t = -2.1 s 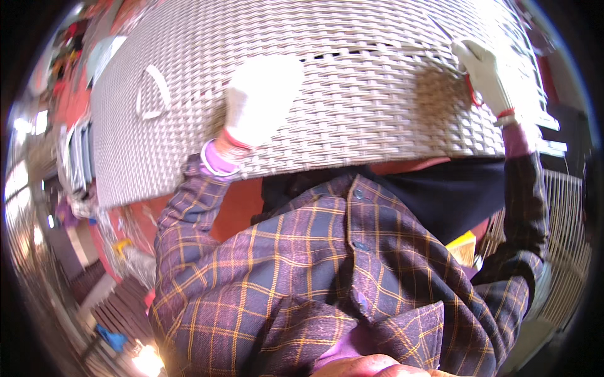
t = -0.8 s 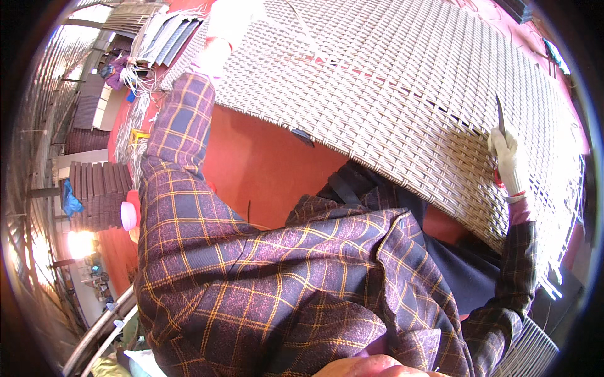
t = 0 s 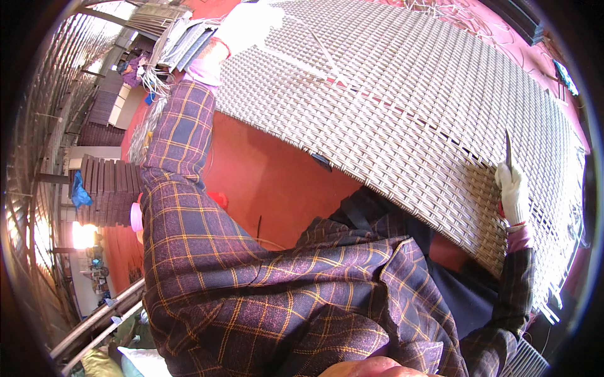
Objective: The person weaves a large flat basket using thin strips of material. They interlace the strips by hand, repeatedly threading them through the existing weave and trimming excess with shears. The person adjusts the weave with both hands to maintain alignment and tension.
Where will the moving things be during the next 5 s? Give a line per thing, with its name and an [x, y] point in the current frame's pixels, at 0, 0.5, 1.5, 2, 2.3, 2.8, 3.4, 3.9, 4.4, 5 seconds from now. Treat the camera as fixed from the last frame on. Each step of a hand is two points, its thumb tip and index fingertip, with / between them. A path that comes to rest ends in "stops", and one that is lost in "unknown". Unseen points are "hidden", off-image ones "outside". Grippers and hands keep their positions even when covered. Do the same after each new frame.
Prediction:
thin pale weaving strip: [310, 33] [297, 41] [331, 68] [321, 67] [345, 68] [323, 67] [541, 220] [557, 250] [534, 236] [564, 234]
flat metal weaving tool: [509, 153] [509, 151] [563, 215] [526, 168] [514, 186] [509, 181] [573, 229] [564, 269] [526, 239] [539, 270]
left hand: [271, 16]/[277, 23] outside [318, 40]/[316, 43] [301, 51]/[310, 43] [298, 63]/[302, 52] [326, 101]/[322, 79] [379, 98]/[384, 86] [548, 217]/[549, 219] [486, 232]/[511, 226] [545, 218]/[562, 216]
right hand: [503, 164]/[501, 179] [503, 162]/[503, 179] [558, 226]/[558, 228] [538, 182]/[534, 166] [512, 190]/[515, 180] [516, 195]/[515, 194] [565, 233]/[564, 227] [557, 267]/[554, 272] [523, 238]/[522, 235] [536, 264]/[527, 271]

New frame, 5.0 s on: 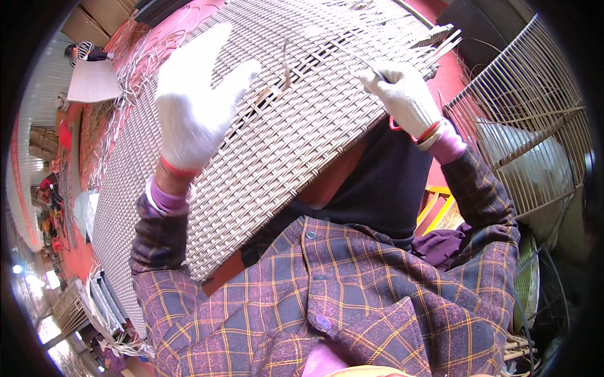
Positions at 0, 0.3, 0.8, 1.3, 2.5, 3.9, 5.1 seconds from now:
thin pale weaving strip: [311, 34] [336, 96] [351, 143] [342, 144] [142, 171] [231, 96] [198, 111]
flat metal weaving tool: [370, 68] [353, 98] hidden hidden [212, 102] [303, 85] [274, 97]
left hand: [263, 84]/[265, 52] [327, 112]/[340, 100] [319, 150]/[313, 144] [304, 149]/[303, 142] [96, 169]/[85, 145] [237, 129]/[239, 113] [243, 136]/[253, 120]
right hand: [359, 75]/[369, 88] [338, 107]/[338, 104] [410, 34]/[411, 36] [414, 56]/[408, 46] [216, 116]/[219, 121] [332, 81]/[321, 76] [279, 97]/[283, 96]

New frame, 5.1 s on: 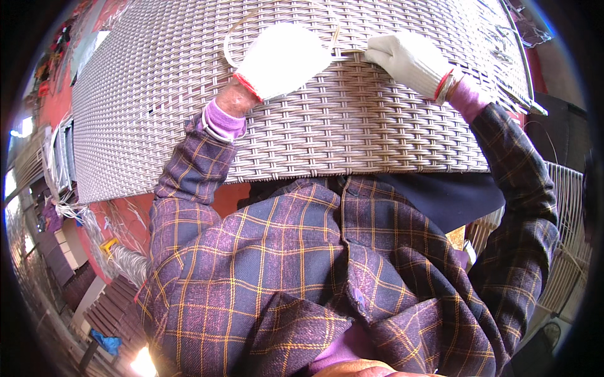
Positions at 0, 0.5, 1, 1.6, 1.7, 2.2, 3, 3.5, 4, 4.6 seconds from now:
thin pale weaving strip: [269, 8] [276, 4] [283, 5] outside outside [301, 1] [295, 5] [282, 5] [284, 3] [290, 13]
flat metal weaving tool: [363, 50] [359, 51] [420, 44] [418, 62] [415, 61] [386, 50] [447, 46] [421, 59] [403, 50] [455, 66]
left hand: [301, 63]/[324, 56] [316, 70]/[320, 61] [363, 51]/[379, 35] [344, 49]/[359, 41] [343, 48]/[357, 39] [352, 57]/[353, 49] [405, 61]/[420, 54] [378, 57]/[387, 49] [399, 59]/[391, 52] [408, 51]/[417, 48]
right hand: [369, 54]/[372, 55] [367, 56]/[368, 52] [432, 43]/[440, 54] [441, 71]/[438, 68] [436, 66]/[432, 64] [397, 53]/[395, 55] [467, 67]/[467, 84] [435, 63]/[421, 56] [408, 52]/[414, 57] [473, 77]/[472, 74]

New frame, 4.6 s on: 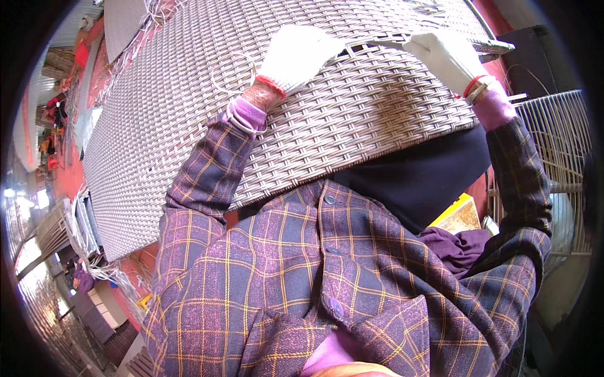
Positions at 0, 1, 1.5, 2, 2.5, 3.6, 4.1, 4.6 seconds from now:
thin pale weaving strip: [225, 64] [228, 66] [239, 77] [231, 77] [420, 33] [413, 36] [221, 93] [240, 87]
flat metal weaving tool: [389, 43] [391, 37] [421, 40] [388, 37] [432, 27] [416, 36] [438, 41] [436, 22]
left hand: [332, 52]/[340, 45] [358, 28]/[363, 21] [364, 43]/[367, 38] [366, 45]/[360, 41] [406, 31]/[413, 22] [402, 38]/[393, 34] [360, 47]/[369, 39] [213, 114]/[215, 104]
right hand: [408, 45]/[409, 42] [399, 29]/[402, 28] [442, 41]/[438, 40] [394, 38]/[401, 45] [453, 40]/[456, 49] [425, 40]/[427, 46] [449, 46]/[450, 44] [443, 40]/[447, 45]

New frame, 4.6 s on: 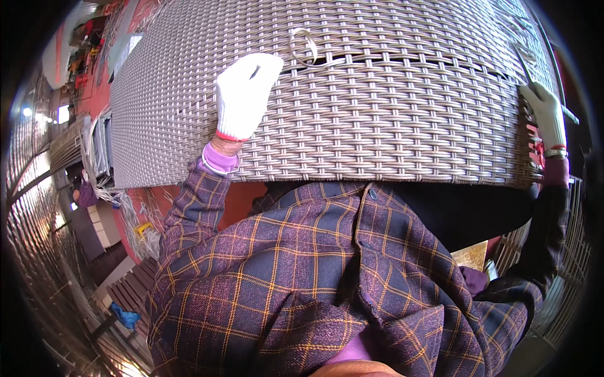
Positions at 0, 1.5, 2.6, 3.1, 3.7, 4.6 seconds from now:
thin pale weaving strip: [305, 47] [546, 124] hidden hidden hidden hidden
flat metal weaving tool: [523, 66] hidden [476, 249] hidden hidden hidden
red-handled shears: [538, 148] [557, 169] [446, 255] [460, 257] stops
left hand: [275, 72]/[281, 61] [323, 68]/[315, 44] [420, 165]/[453, 115] [456, 124]/[471, 78] [415, 134]/[438, 88] [335, 113]/[338, 76]
right hand: [523, 87]/[524, 92] [572, 137]/[570, 126] [479, 252]/[484, 255] [513, 129]/[515, 111] [473, 91]/[475, 69] [379, 101]/[367, 69]

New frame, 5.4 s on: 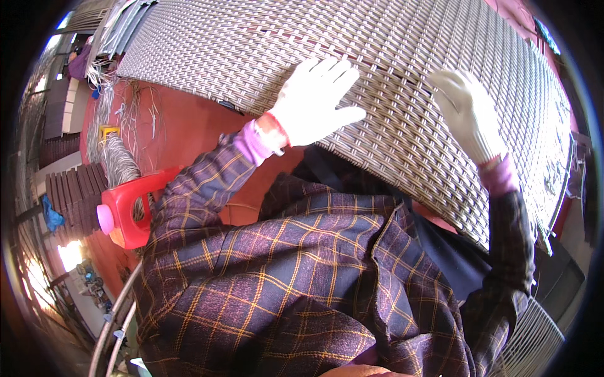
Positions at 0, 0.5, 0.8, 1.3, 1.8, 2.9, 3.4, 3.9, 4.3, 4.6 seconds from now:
red-handled shears: [412, 306] [412, 306] [412, 306] [412, 306] [405, 298] [468, 171] [335, 12] [374, 131] [286, 29] [265, 32]
left hand: [356, 111]/[355, 72] [295, 89]/[283, 61] [305, 70]/[288, 42] [375, 41]/[385, 39] [488, 184]/[495, 180] [395, 177]/[391, 160] [209, 106]/[191, 95] [202, 112]/[193, 107] stops
right hand: [436, 91]/[432, 79] [348, 36]/[344, 19] [337, 45]/[328, 26] [524, 259]/[530, 254] [422, 304]/[421, 304] [392, 182]/[379, 161] [312, 11]/[314, 0] [276, 104]/[264, 91] [231, 26]/[232, 20] [236, 34]/[231, 38]

